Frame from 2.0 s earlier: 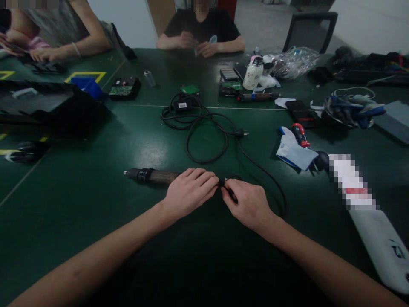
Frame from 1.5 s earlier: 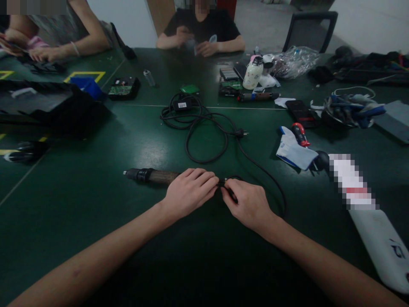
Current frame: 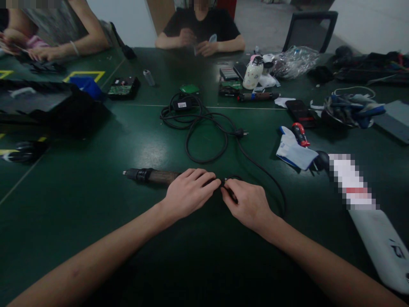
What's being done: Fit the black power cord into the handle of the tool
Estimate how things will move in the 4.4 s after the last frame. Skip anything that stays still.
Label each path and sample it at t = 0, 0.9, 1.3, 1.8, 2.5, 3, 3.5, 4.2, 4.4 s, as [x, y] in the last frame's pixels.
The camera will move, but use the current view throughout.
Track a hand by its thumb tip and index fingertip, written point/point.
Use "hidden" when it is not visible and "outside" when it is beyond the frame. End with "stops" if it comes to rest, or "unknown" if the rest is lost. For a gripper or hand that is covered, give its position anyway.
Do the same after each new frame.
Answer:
electric screwdriver: [169, 178] [169, 178] [169, 179] [125, 161] [66, 170] [72, 169] [126, 161] [176, 185] [175, 182]
black power cord: [241, 149] [241, 149] [241, 150] [239, 152] [198, 155] [202, 157] [234, 157] [245, 153] [247, 153]
left hand: [213, 188]/[219, 181] [215, 190]/[220, 184] [213, 188]/[216, 185] [172, 148]/[171, 146] [115, 134]/[107, 133] [131, 138]/[119, 139] [179, 156]/[173, 157] [224, 207]/[220, 201] [223, 202]/[219, 196]
right hand: [224, 190]/[227, 192] [224, 192]/[222, 191] [226, 191]/[223, 189] [238, 192]/[233, 189] [237, 188]/[231, 187] [237, 189]/[231, 188] [242, 184]/[235, 183] [243, 181]/[238, 180] [229, 201]/[226, 193]

